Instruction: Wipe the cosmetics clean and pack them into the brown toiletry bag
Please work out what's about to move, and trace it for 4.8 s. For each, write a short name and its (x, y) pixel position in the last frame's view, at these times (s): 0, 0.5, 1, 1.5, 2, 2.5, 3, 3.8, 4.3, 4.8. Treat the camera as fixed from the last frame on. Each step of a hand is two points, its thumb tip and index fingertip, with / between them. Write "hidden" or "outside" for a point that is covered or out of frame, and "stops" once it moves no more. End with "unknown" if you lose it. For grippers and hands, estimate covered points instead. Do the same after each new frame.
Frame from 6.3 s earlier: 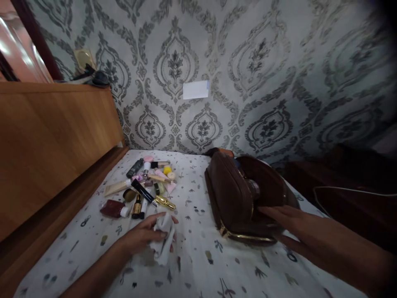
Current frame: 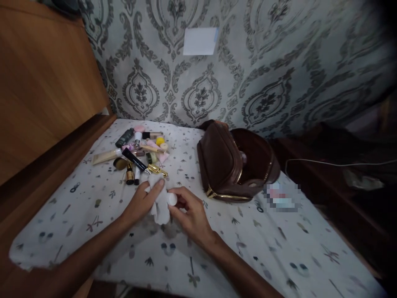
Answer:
dark red bottle with white cap: (167, 201) (164, 204) (167, 195) (165, 200) (171, 194) (170, 198) (170, 211) (170, 208) (167, 211) (164, 210)
white wipe: (159, 201) (151, 200) (155, 204) (153, 204) (155, 195) (157, 207) (160, 221) (156, 216) (154, 219) (153, 211)
left hand: (166, 180)/(163, 189) (159, 182)/(155, 189) (156, 185)/(158, 177) (155, 187)/(159, 188) (163, 198)/(164, 182) unknown
right hand: (167, 204)/(166, 197) (170, 211)/(168, 202) (174, 203)/(180, 197) (170, 206)/(176, 202) (181, 197)/(184, 196) (173, 201)/(179, 189) (165, 219)/(167, 206) (166, 213)/(170, 190) (165, 223)/(169, 199) (166, 214)/(171, 200)

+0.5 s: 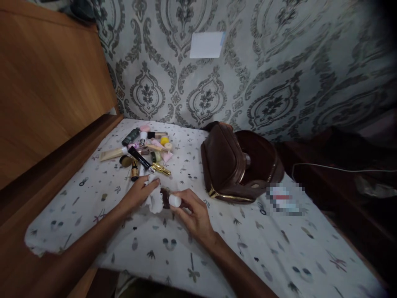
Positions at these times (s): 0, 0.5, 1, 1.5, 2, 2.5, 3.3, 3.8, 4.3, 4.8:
dark red bottle with white cap: (167, 199) (171, 192) (168, 196) (174, 190) (173, 195) (173, 207) (173, 204) (170, 207) (167, 205) (168, 202)
white wipe: (155, 195) (158, 200) (157, 199) (159, 191) (161, 202) (163, 215) (160, 210) (157, 214) (157, 206) (150, 213)
left hand: (163, 179)/(159, 186) (160, 181)/(162, 174) (160, 183)/(163, 185) (166, 194)/(168, 179) unknown
right hand: (173, 206)/(171, 197) (177, 198)/(183, 193) (173, 201)/(179, 198) (184, 193)/(187, 193) (176, 197)/(182, 186) (168, 214)/(170, 202) (169, 208)/(173, 187) (168, 217)/(172, 195) (169, 209)/(174, 197) (176, 203)/(179, 193)

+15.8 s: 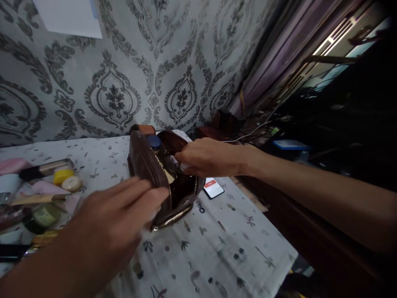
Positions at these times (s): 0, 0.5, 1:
left hand: (149, 202)/(170, 195) (180, 195)/(179, 199) (179, 194)/(179, 197)

